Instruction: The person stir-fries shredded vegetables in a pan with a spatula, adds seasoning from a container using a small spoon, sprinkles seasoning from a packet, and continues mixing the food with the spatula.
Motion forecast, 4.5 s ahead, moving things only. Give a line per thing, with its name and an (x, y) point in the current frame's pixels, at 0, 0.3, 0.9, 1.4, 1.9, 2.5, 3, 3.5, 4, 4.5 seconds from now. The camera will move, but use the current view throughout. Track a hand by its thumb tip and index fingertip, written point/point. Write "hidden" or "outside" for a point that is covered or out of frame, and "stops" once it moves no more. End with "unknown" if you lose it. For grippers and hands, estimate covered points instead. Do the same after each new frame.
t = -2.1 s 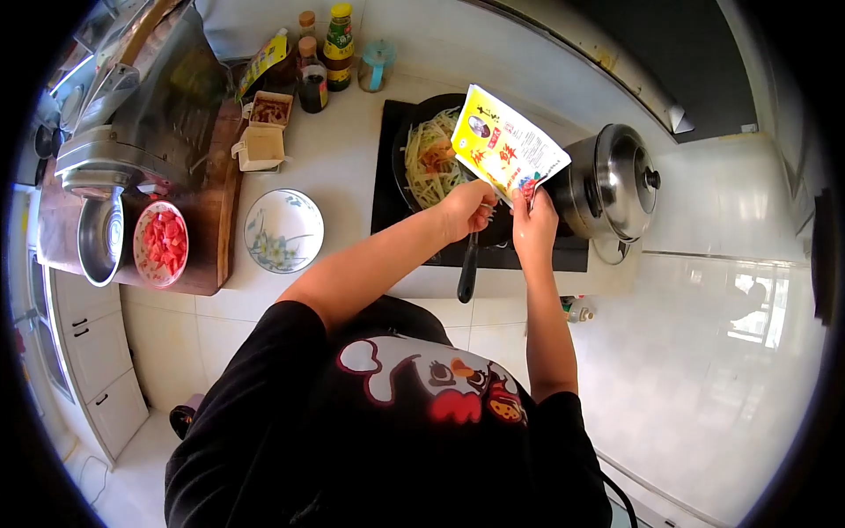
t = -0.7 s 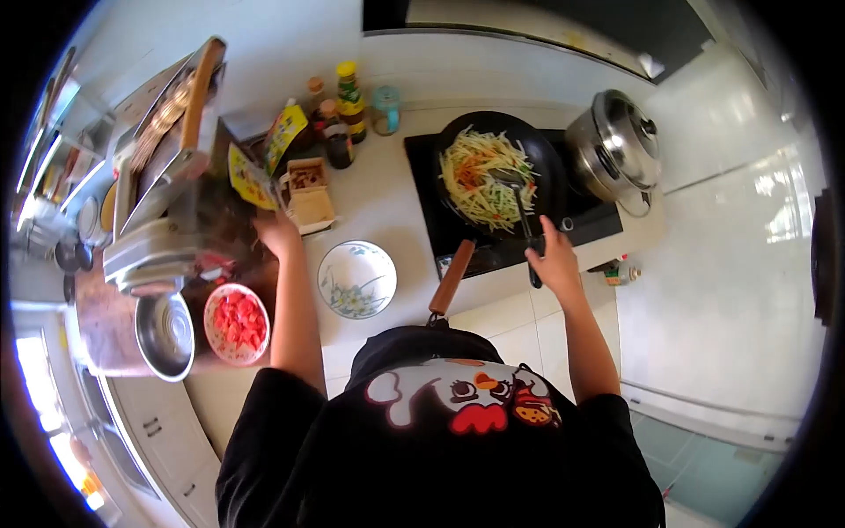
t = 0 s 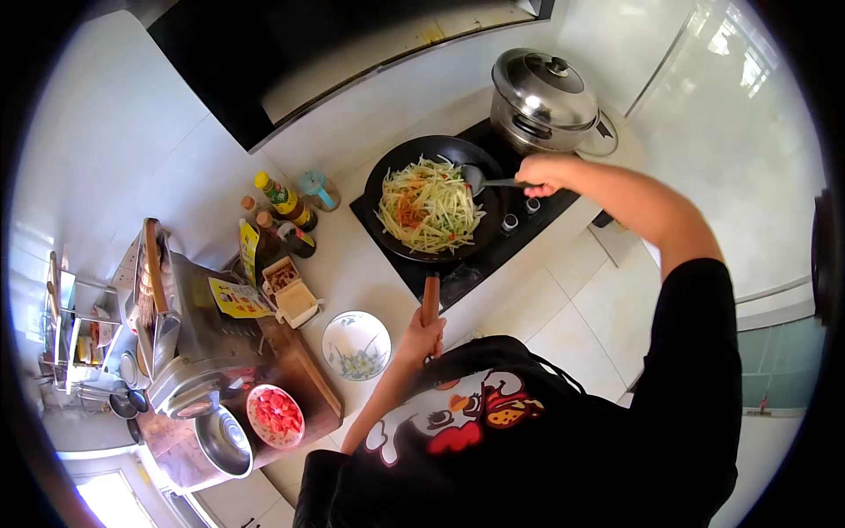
metal spatula with black handle: (502, 182) (473, 179) (510, 190) (453, 250) (495, 213) (467, 214) (462, 169) (414, 200) (429, 163) (422, 206)
right hand: (515, 179)/(524, 185) (488, 185)/(501, 182) (529, 189)/(542, 190) (463, 247)/(463, 266) (517, 215)/(522, 237) (485, 218)/(493, 227) (497, 163)/(506, 150) (438, 172)/(440, 170) (463, 150)/(464, 150) (456, 177)/(454, 175)

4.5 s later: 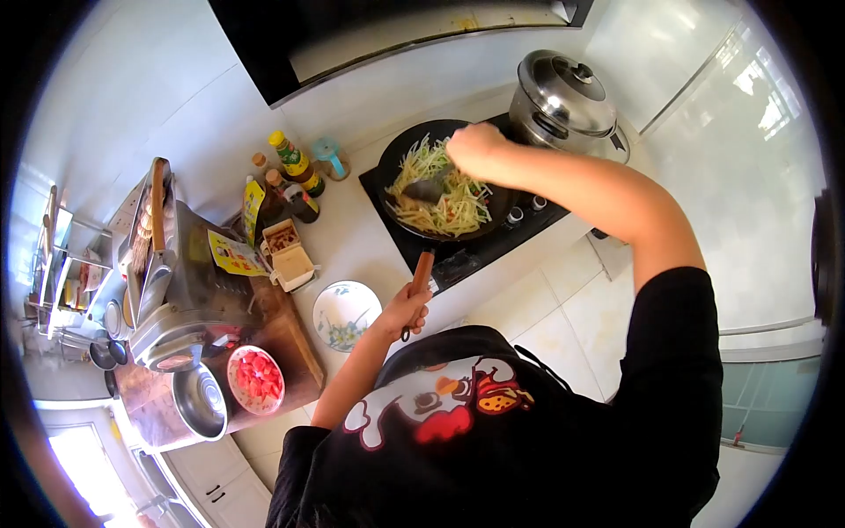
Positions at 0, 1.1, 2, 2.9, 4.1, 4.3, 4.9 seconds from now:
metal spatula with black handle: (437, 180) (439, 191) (483, 168) (448, 142) (463, 171) (459, 143) (433, 153)
right hand: (474, 156)/(473, 155) (474, 171)/(475, 167) (517, 175)/(528, 169) (477, 120)/(474, 111) (500, 152)/(503, 153) (494, 147)/(497, 150) (468, 137)/(470, 139)

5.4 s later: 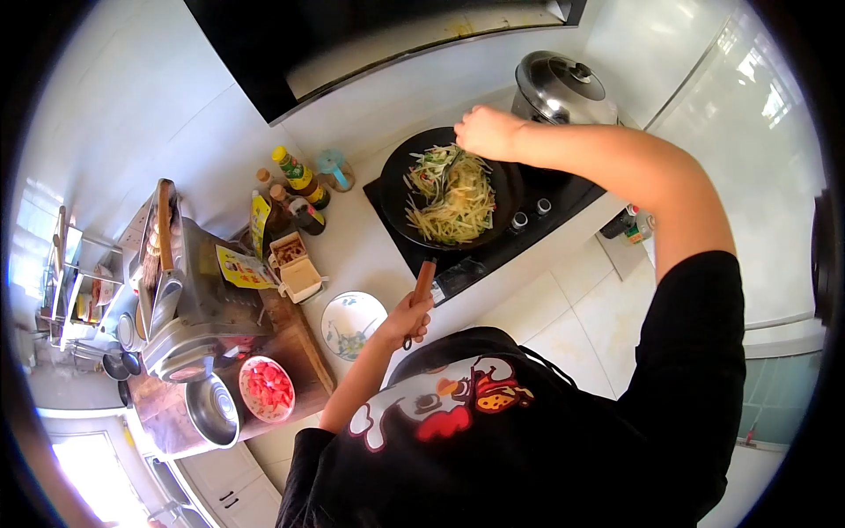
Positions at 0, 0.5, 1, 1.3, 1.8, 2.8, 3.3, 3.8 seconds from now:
metal spatula with black handle: (450, 153) (510, 193) (500, 176) (515, 183) (466, 234) (494, 193) (491, 157) (448, 136)
right hand: (476, 142)/(478, 140) (527, 204)/(535, 212) (529, 176)/(549, 178) (536, 178)/(547, 178) (488, 237)/(488, 254) (516, 200)/(522, 205) (533, 154)/(537, 148) (477, 124)/(467, 115)

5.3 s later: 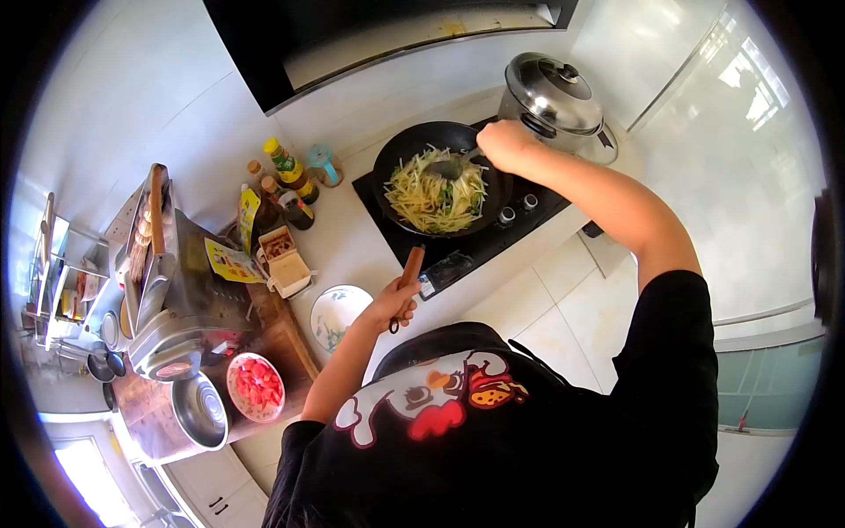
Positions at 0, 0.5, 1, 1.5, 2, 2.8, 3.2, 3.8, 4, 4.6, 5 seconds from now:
metal spatula with black handle: (461, 161) (437, 195) (438, 172) (492, 184) (477, 161) (453, 154) (514, 174) (467, 230) (473, 220) (504, 194) (475, 172)
left hand: (420, 284)/(415, 284) (421, 283)/(415, 284) (422, 284)/(416, 286) (438, 292)/(430, 294) (432, 290)/(426, 292) (422, 288)/(417, 291) stops
right hand: (495, 150)/(496, 151) (478, 176)/(479, 173) (477, 159)/(477, 157) (512, 185)/(517, 193) (520, 158)/(524, 150) (492, 130)/(488, 125) (540, 172)/(550, 175) (485, 230)/(483, 247) (494, 237)/(487, 251) (538, 201)/(548, 215) (508, 169)/(522, 172)

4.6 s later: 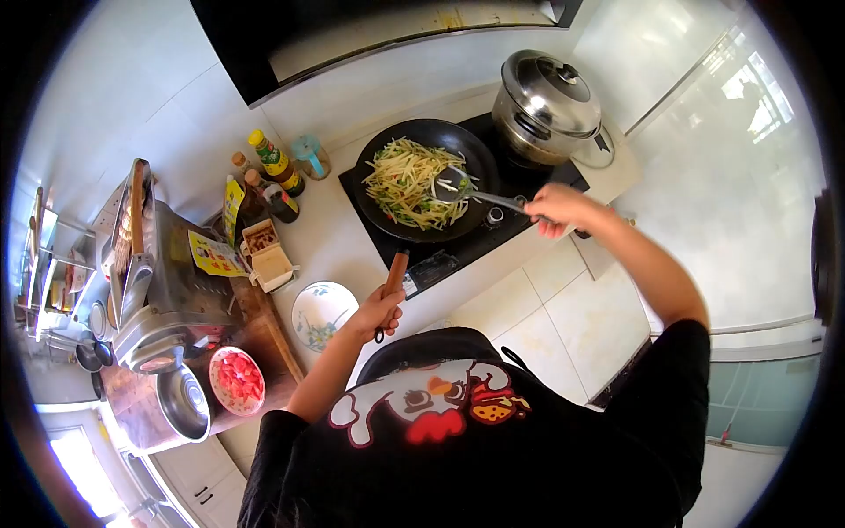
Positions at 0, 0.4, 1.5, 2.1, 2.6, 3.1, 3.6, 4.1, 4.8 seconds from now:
metal spatula with black handle: (491, 198) (463, 173) (423, 150) (429, 158) (433, 135) (451, 203) (441, 215) stops
left hand: (404, 293)/(399, 293) (404, 292)/(400, 291) (406, 291)/(401, 292) (407, 291)/(401, 293) (378, 295)/(397, 296) (371, 318)/(377, 304) (321, 268)/(357, 251) (299, 251)/(347, 242) (292, 241)/(289, 231)
right hand: (526, 208)/(536, 222) (497, 173)/(510, 177) (451, 145)/(452, 145) (467, 154)/(468, 155) (468, 137)/(469, 140) (493, 239)/(481, 208) (329, 329)/(304, 301) (331, 299)/(315, 272) (444, 285)/(441, 261)

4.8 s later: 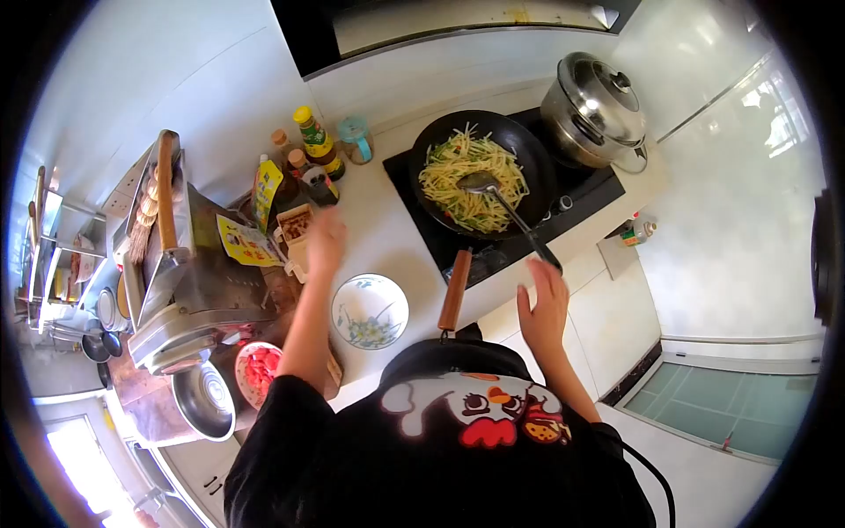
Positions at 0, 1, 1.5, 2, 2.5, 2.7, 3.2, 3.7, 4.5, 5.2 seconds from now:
metal spatula with black handle: (512, 213) (532, 172) (551, 162) (512, 224) (547, 206) (567, 213) (537, 147) (513, 181) (503, 160) (519, 153)
left hand: (342, 231)/(338, 220) (466, 297)/(462, 289) stops
right hand: (521, 289)/(523, 265) (554, 183)/(565, 190) (594, 163)/(598, 155) (532, 229)/(534, 244) (568, 221)/(561, 236) (594, 221)/(591, 239) (567, 155)/(573, 154) (557, 165)/(555, 164) (541, 150)/(542, 151) (562, 153)/(562, 147)

